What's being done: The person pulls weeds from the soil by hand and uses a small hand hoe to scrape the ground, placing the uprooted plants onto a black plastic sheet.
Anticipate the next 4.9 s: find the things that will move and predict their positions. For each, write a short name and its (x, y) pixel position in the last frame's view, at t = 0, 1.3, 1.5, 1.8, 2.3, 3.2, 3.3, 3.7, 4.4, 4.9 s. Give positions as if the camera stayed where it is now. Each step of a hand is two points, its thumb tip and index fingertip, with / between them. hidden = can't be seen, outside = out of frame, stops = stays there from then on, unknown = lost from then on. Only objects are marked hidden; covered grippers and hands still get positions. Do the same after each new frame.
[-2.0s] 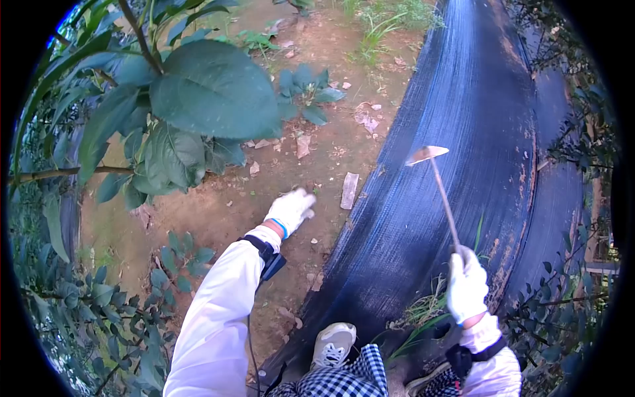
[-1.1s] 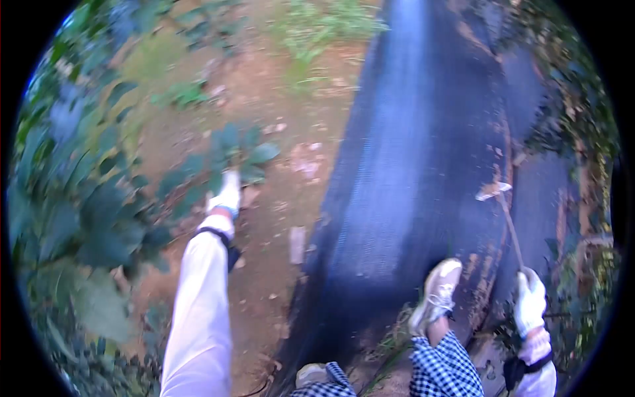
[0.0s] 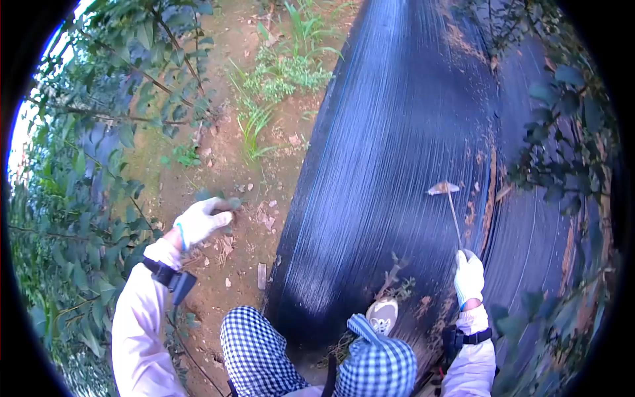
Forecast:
small hand hoe: (453, 213) (360, 127) (352, 130) (343, 127) (358, 130) (372, 137) (371, 137) (360, 131) stops
bunch of broad-leaved weeds and grass: (185, 156) (185, 156) (185, 156) (181, 158) (182, 161) (185, 169) (190, 170) (214, 147) (254, 146) (264, 151)
left hand: (230, 218)/(228, 207) (205, 193)/(200, 191) (186, 188)/(183, 189) (195, 169)/(187, 170) (197, 152)/(195, 152) (197, 176)/(192, 189) (202, 183)/(194, 191) (218, 156)/(218, 154) (258, 150)/(262, 150) (256, 158)/(258, 158)
right hand: (461, 253)/(461, 252) (384, 131)/(394, 131) (371, 129)/(386, 134) (357, 125)/(370, 134) (380, 134)/(385, 142) (397, 143)/(403, 147) (397, 142)/(402, 146) (383, 139)/(389, 142) (384, 143)/(392, 148) (386, 144)/(394, 150)

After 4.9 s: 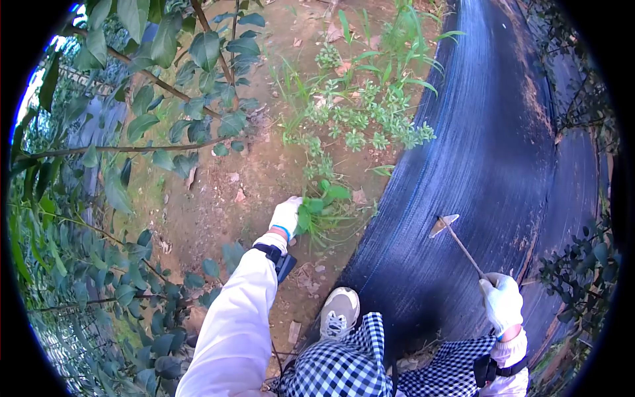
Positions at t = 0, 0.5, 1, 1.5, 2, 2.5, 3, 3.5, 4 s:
small hand hoe: (461, 247) (462, 247) (461, 246) (466, 244) (466, 239) (465, 236) (466, 236) stops
bunch of broad-leaved weeds and grass: (319, 205) (325, 205) (315, 214) (302, 184) (270, 164) (298, 168) (349, 178) (390, 232) (428, 317)
left hand: (302, 204)/(303, 201) (307, 194)/(313, 193) (299, 222)/(308, 205) (295, 189)/(293, 181) (267, 179)/(268, 169) (294, 175)/(294, 170) (340, 183)/(343, 171) (395, 257)/(398, 240) (376, 215)/(378, 208)
right hand: (484, 283)/(485, 282) (484, 282)/(486, 282) (484, 283)/(485, 281) (482, 273)/(485, 278) (480, 269)/(483, 269) (480, 262)/(486, 270) (479, 264)/(482, 266) (485, 259)/(489, 264) (484, 258)/(489, 267)

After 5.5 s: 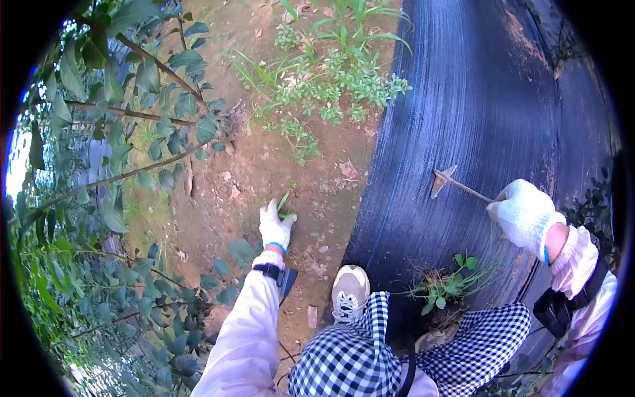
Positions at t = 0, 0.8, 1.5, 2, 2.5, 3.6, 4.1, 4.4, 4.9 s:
small bunch of tiny weed sprouts: (283, 205) (253, 229) (268, 223) (279, 222) (269, 224) (276, 244) (303, 250) (305, 250) (312, 241)
left hand: (288, 215)/(274, 198) (265, 226)/(258, 222) (271, 226)/(266, 218) (275, 232)/(271, 222) (275, 225)/(269, 220) (280, 252)/(272, 239) (314, 267)/(307, 244) (320, 260)/(319, 252) (315, 255)/(312, 236)

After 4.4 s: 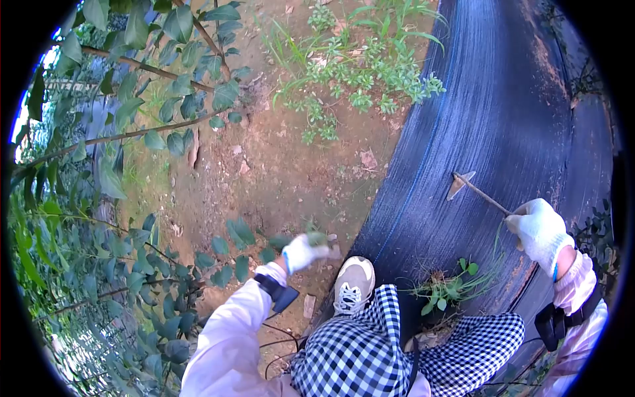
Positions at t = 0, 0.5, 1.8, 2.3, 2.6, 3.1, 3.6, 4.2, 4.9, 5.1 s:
small hand hoe: (482, 194) (482, 194) (482, 194) (482, 193) (481, 190) (479, 185) (481, 180) (523, 101) (526, 47) (519, 44)
small bunch of tiny weed sprouts: (315, 236) (321, 228) (337, 210) (334, 216) (303, 143) hidden hidden hidden hidden hidden
thin weed sprig with bare stem: hidden hidden (356, 221) (371, 243) (371, 243) (371, 243) (371, 243) (371, 243) (371, 243) hidden
bushy small-leaved weed: (371, 76) (371, 76) (371, 76) (371, 76) (371, 76) (380, 63) (392, 55) (354, 75) (451, 116) (472, 129)
left hand: (329, 248)/(327, 240) (322, 242)/(322, 223) (336, 211)/(339, 203) (332, 212)/(332, 205) (307, 145)/(299, 136) (357, 107)/(346, 81) (375, 76)/(371, 75) (352, 97)/(364, 116) (354, 102)/(336, 98) (353, 128)/(338, 129)
right hand: (513, 219)/(515, 226) (514, 222)/(516, 223) (513, 222)/(516, 222) (509, 222)/(514, 226) (509, 220)/(513, 226) (509, 216)/(511, 224) (510, 209)/(513, 221) (559, 131)/(558, 138) (543, 54)/(542, 60) (540, 49)/(542, 57)

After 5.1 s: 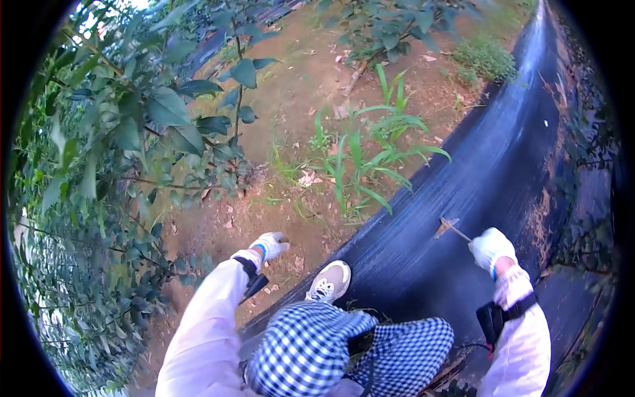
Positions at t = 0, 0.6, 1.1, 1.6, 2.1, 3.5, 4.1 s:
small hand hoe: (456, 231) (450, 222) stops
bushy small-leaved weed: (361, 287) (401, 325) stops
bunch of thin grass blades: (285, 167) (285, 167) (282, 168) (287, 160) (303, 163) (277, 132) (299, 130)
left hand: (288, 245)/(284, 239) (274, 195)/(270, 196) (275, 186)/(274, 181) (295, 186)/(292, 177) (300, 176)/(297, 173) (283, 158)/(282, 154) (298, 151)/(293, 143)
right hand: (477, 243)/(482, 248) (472, 240)/(476, 243) (471, 240)/(474, 245) (465, 237)/(468, 243) stops

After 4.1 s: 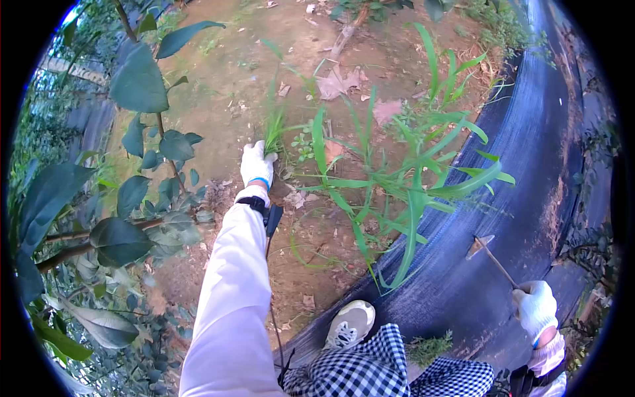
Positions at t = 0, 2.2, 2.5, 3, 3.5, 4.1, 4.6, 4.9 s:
small hand hoe: (497, 262) (498, 261) (500, 257) (500, 257) (500, 264) (502, 273) (505, 276) (503, 279)
bunch of thin grass blades: (273, 131) (339, 100) (307, 70) (293, 84) (252, 148) (301, 213) (319, 238) (321, 217)
left hand: (273, 154)/(264, 143) (316, 108)/(315, 101) (305, 96)/(301, 88) (309, 113)/(306, 101) (261, 171)/(261, 161) (296, 221)/(301, 216) (311, 256)/(314, 237) (325, 239)/(324, 229)
right hand: (519, 294)/(518, 295) (517, 294)/(518, 297) (521, 291)/(521, 294) (521, 290)/(520, 292) (520, 295)/(519, 296) (510, 303)/(513, 307) (519, 298)/(520, 294) (516, 305)/(517, 302)

